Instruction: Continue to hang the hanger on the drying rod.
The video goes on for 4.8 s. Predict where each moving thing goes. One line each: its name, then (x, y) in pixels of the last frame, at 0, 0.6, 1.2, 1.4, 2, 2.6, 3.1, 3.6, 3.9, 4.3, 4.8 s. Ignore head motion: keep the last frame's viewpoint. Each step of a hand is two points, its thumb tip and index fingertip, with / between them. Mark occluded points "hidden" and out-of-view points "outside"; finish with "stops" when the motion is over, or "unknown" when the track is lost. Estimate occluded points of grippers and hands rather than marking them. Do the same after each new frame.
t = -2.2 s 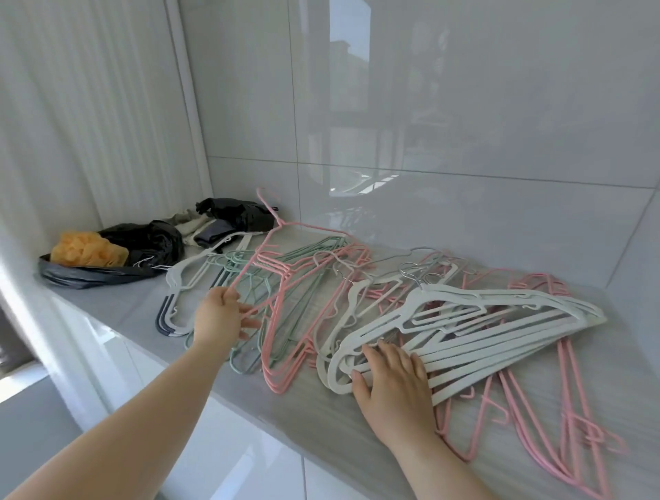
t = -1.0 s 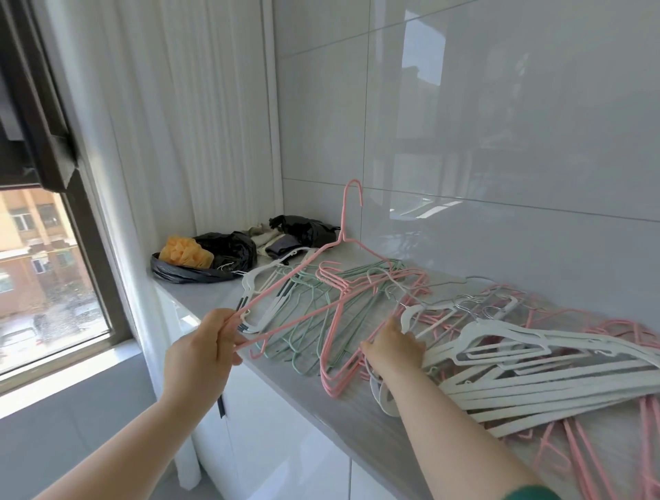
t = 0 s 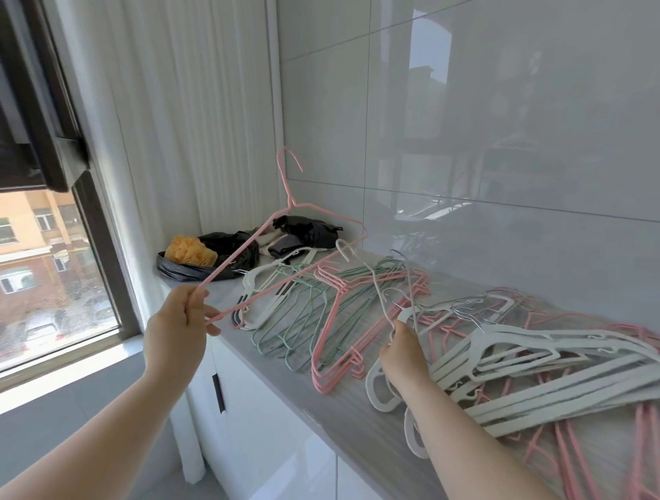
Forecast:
pink wire hanger: (287, 247) (165, 254) hidden hidden hidden hidden hidden hidden hidden hidden hidden
light gray wire hanger: (399, 291) (391, 314) stops
left hand: (197, 287)/(209, 293) outside/(27, 343) unknown
right hand: (392, 344)/(390, 319) (346, 329)/(344, 301) outside unknown

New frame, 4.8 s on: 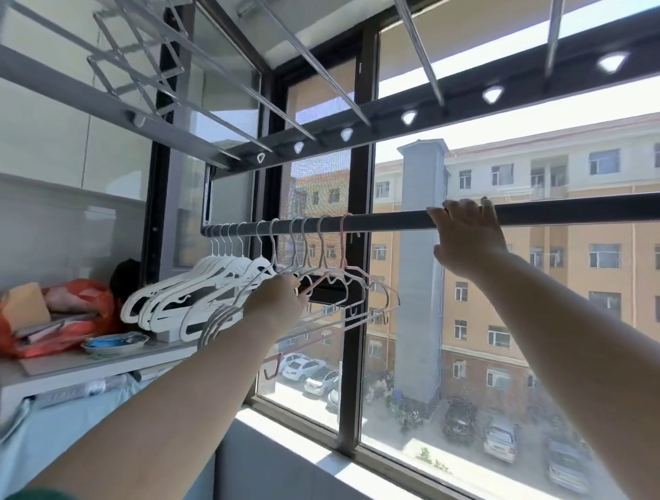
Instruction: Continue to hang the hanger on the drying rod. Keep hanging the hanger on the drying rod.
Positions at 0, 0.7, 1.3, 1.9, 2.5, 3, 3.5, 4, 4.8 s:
left hand: (302, 291)/(298, 283) (483, 494)/(492, 483) unknown
right hand: (436, 240)/(429, 201) outside unknown

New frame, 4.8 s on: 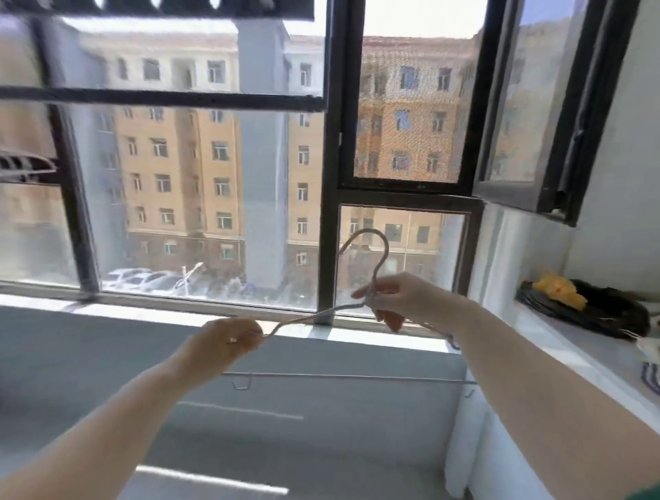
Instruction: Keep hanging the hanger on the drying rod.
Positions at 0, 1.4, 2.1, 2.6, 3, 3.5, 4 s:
light gray wire hanger: (356, 340) outside outside outside outside outside outside
left hand: (260, 338)/(271, 347) outside outside outside outside outside (35, 234)/(46, 239)
right hand: (362, 302)/(352, 301) outside outside outside outside outside (108, 229)/(121, 227)

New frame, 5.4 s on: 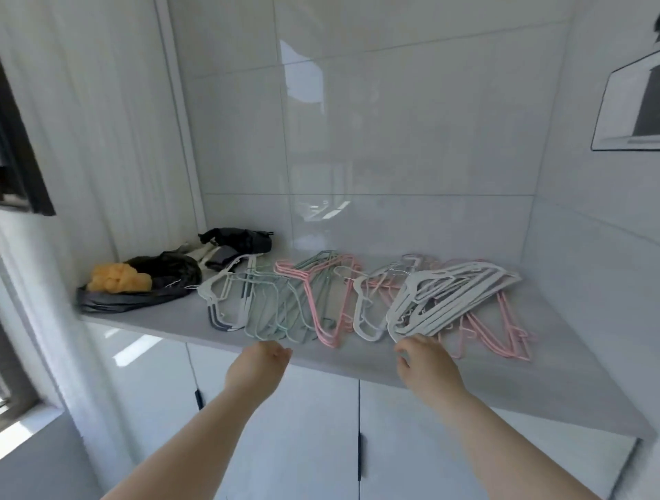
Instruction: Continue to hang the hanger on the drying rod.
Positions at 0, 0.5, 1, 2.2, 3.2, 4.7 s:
pink wire hanger: (325, 291) (325, 291) (321, 282) (265, 250) hidden hidden
left hand: (285, 344)/(284, 361) (319, 301)/(306, 315) (290, 290)/(289, 304) (233, 276)/(239, 288) unknown
right hand: (399, 348)/(392, 339) (358, 307)/(359, 290) (352, 302)/(350, 300) (337, 285)/(336, 275) unknown

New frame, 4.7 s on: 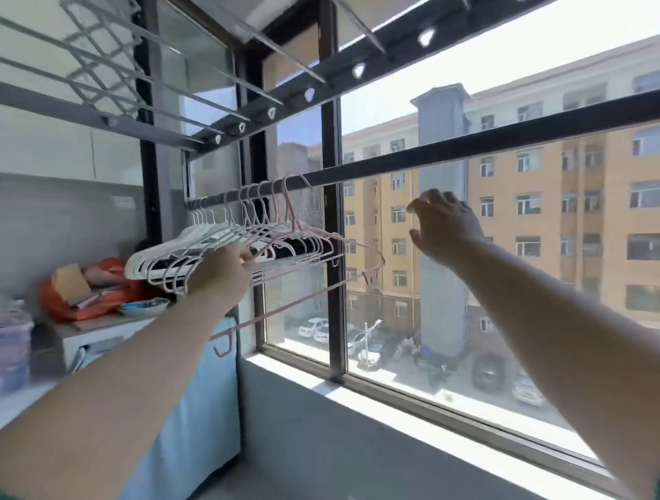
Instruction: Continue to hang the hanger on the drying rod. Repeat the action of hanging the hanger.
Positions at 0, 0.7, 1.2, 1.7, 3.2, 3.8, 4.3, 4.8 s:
pink wire hanger: (299, 268) (296, 235) (304, 243) (313, 248) hidden hidden hidden hidden
left hand: (251, 255)/(251, 258) (257, 229)/(258, 230) (272, 234)/(278, 244) (277, 236)/(281, 241) unknown
right hand: (412, 222)/(408, 199) (409, 165)/(404, 146) (418, 163)/(408, 144) (424, 170)/(414, 147) unknown

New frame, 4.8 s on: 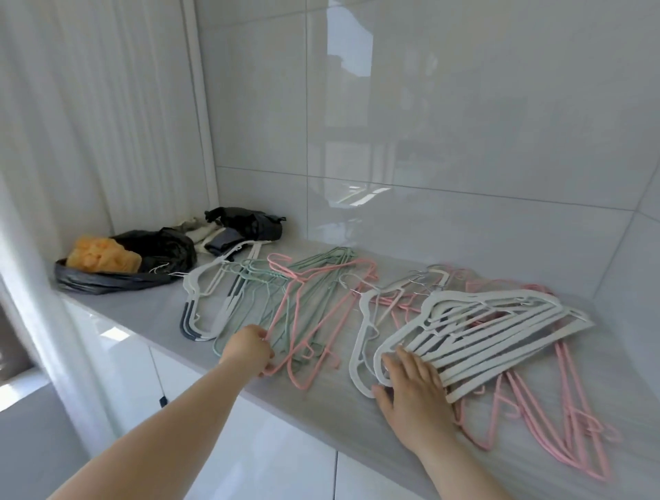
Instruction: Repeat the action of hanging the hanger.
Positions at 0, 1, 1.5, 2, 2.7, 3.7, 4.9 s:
pink wire hanger: (309, 304) (263, 257) (234, 287) (111, 430) hidden hidden hidden
left hand: (258, 345)/(265, 336) (197, 324)/(205, 308) (86, 416)/(124, 398) unknown
right hand: (374, 393)/(379, 388) (376, 388)/(380, 381) (321, 348)/(319, 320) (137, 286)/(123, 309) unknown

